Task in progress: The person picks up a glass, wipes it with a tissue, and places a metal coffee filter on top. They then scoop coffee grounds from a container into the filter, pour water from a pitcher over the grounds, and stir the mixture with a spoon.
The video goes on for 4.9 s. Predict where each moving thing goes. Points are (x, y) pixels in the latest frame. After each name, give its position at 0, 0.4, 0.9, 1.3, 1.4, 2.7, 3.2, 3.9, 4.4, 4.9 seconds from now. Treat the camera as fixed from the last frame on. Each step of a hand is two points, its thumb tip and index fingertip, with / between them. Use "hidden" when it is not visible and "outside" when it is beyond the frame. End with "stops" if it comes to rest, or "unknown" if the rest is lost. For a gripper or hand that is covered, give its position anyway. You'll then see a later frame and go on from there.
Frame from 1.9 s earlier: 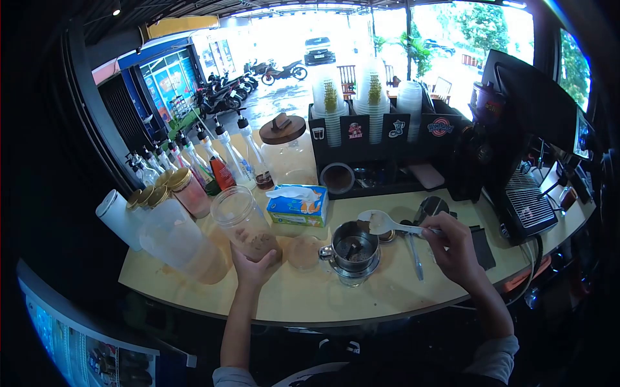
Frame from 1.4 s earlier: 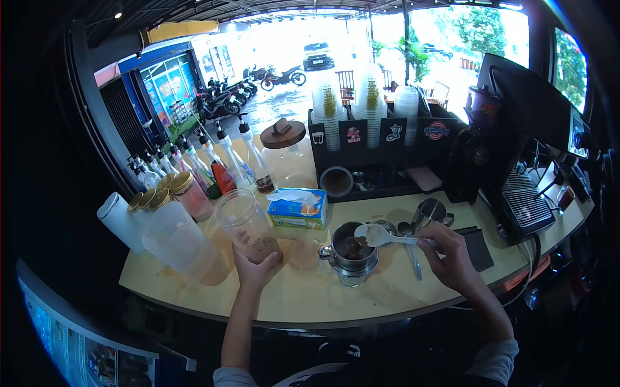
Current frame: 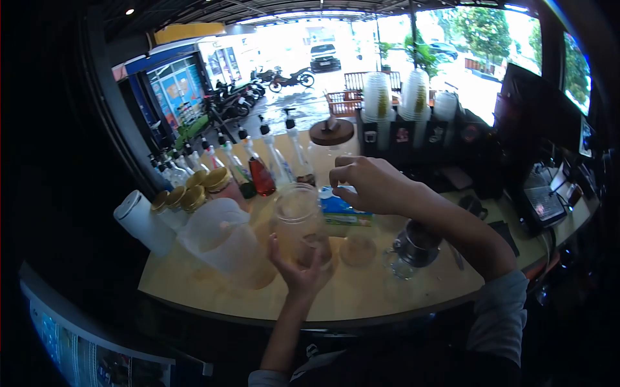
steel pitcher: (470, 207) (470, 207) (465, 214) (474, 211) (478, 208) (467, 205) (471, 203) (476, 197) stops
left hand: (319, 250)/(276, 235) (408, 259)/(385, 212) (413, 262)/(398, 225) (416, 262)/(403, 226) stops
right hand: (341, 191)/(342, 186) (466, 193)/(468, 187) (480, 204)/(476, 211) (487, 197)/(486, 206) (490, 192)/(489, 202) (459, 181)/(471, 186) (460, 180)/(472, 184) (461, 172)/(474, 178) (457, 168)/(469, 172) (456, 169)/(468, 173)

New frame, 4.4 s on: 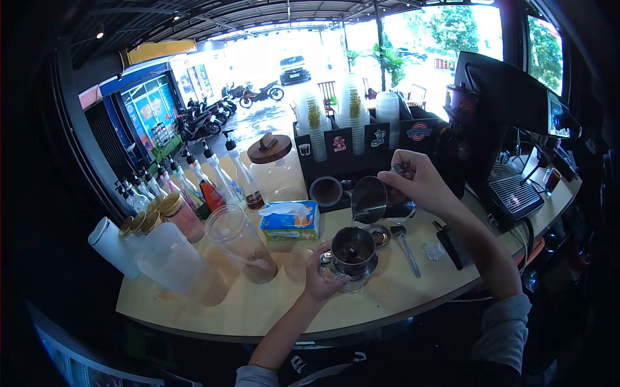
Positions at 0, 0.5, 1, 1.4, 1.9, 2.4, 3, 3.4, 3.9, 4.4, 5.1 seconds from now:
steel pitcher: (380, 199) (378, 201) (379, 202) (385, 205) (380, 200) (403, 203) (413, 216) (413, 211) stops
metal spoon: (407, 249) (407, 249) (407, 249) (407, 249) (407, 249) (407, 249) (407, 249) (407, 249) (404, 245) (389, 245) (372, 241)
right hand: (381, 172)/(397, 174) (378, 174)/(395, 176) (379, 175)/(397, 178) (385, 177)/(405, 182) (381, 175)/(400, 179) (413, 173)/(424, 182) (429, 200)/(433, 208) (419, 235)/(416, 228) (410, 248)/(406, 248) (395, 235)/(394, 231) (375, 252)/(373, 242)

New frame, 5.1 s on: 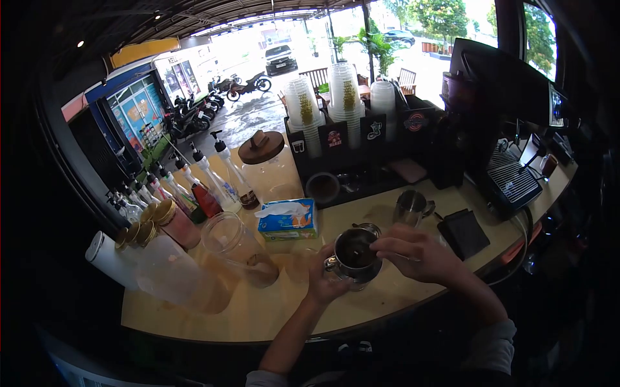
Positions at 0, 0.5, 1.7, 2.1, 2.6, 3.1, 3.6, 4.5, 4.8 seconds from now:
metal coffee filter: (356, 254) (358, 254) (354, 250) (353, 242) (350, 232) (354, 232) stops
metal spoon: (380, 253) (375, 267) (430, 280) (428, 263) (446, 262) (418, 228) (418, 223) (417, 221) (415, 219)
left hand: (352, 276)/(345, 242) (349, 273)/(327, 235) (368, 268)/(341, 228) (358, 265)/(344, 216) (351, 259)/(345, 208) (355, 258)/(350, 209) stops
right hand: (380, 257)/(378, 247) (389, 246)/(387, 239) (393, 258)/(393, 253) (394, 253)/(389, 242) (406, 236)/(395, 238) (398, 208)/(387, 216) (393, 207)/(385, 213) (384, 199)/(379, 207) (381, 197)/(376, 206)

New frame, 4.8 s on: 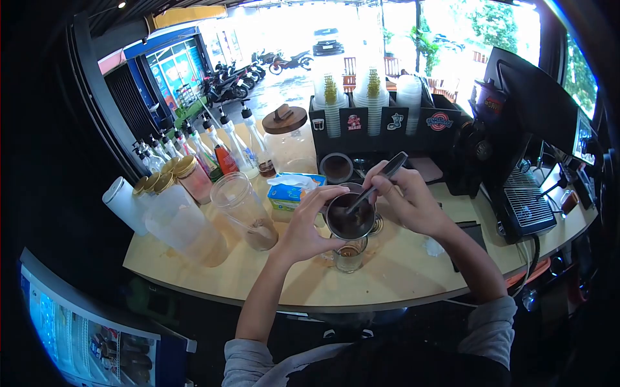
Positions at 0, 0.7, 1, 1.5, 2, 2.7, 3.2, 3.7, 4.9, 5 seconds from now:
metal spoon: (369, 191) (371, 194) (375, 190) (370, 183) (360, 189) (373, 202) (373, 194) (368, 198) (343, 198) (340, 194)
right hand: (373, 179)/(369, 188) (377, 183)/(371, 191) (374, 184)/(369, 194) (368, 177)/(366, 185) (360, 181)/(357, 188) (374, 189)/(370, 198) (374, 186)/(368, 198) (370, 188)/(364, 199) (337, 199)/(339, 201) (337, 197)/(339, 201)

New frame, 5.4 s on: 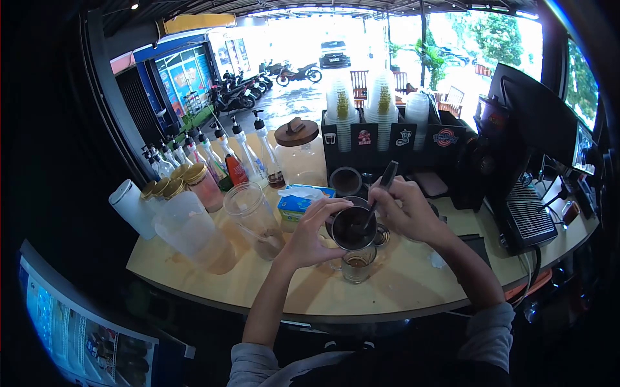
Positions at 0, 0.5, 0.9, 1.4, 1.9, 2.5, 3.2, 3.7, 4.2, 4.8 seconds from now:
metal spoon: (376, 200) (382, 201) (379, 207) (382, 208) (382, 211) (382, 227) (383, 234) (387, 222) (379, 244) (390, 243)
left hand: (350, 247)/(350, 202) (351, 247)/(346, 199) (356, 246)/(344, 201) (359, 245)/(342, 201) (359, 241)/(337, 198) (363, 241)/(345, 201) (362, 245)/(345, 204) (363, 255)/(346, 213) (357, 249)/(349, 207) (358, 246)/(343, 202)
right hand: (374, 194)/(375, 204) (379, 196)/(377, 207) (378, 202)/(376, 209) (381, 205)/(377, 211) (390, 210)/(391, 206) (380, 231)/(380, 222) (377, 237)/(379, 228) (391, 223)/(397, 219) (378, 257)/(381, 246) (382, 251)/(383, 239)

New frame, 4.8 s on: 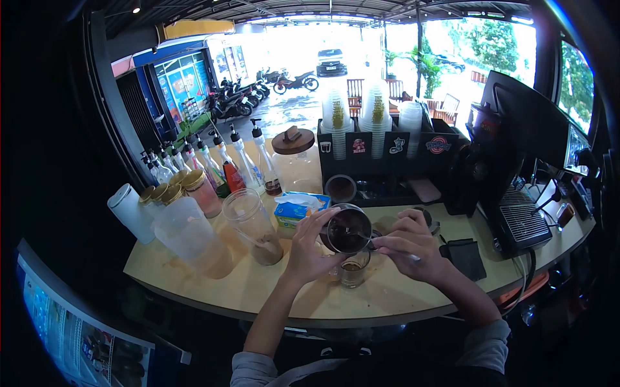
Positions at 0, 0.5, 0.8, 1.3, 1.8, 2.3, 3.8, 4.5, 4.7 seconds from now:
metal coffee filter: (347, 229) (347, 232) (353, 242) stops
steel pitcher: (422, 218) (422, 218) (422, 218) (422, 218) (422, 218) (421, 226) (380, 205) (376, 202) (375, 202)
metal spoon: (383, 246) (384, 250) (386, 232) (373, 229) (343, 216) (335, 220) (327, 222) (321, 223) (320, 223)
left hand: (353, 249)/(338, 208) (355, 252)/(337, 211) (358, 259)/(341, 219) (358, 245)/(345, 210) (351, 224)/(349, 220) (339, 217)/(339, 213) (331, 222)/(331, 216) (322, 222)/(324, 216) (322, 222)/(323, 217)
right hand: (375, 254)/(375, 242) (375, 250)/(375, 243) (384, 234)/(385, 227) (368, 233)/(368, 226) (431, 210)/(427, 200) (431, 219)/(430, 227) (384, 190)/(401, 191) (381, 185)/(398, 187) (381, 184)/(398, 187)

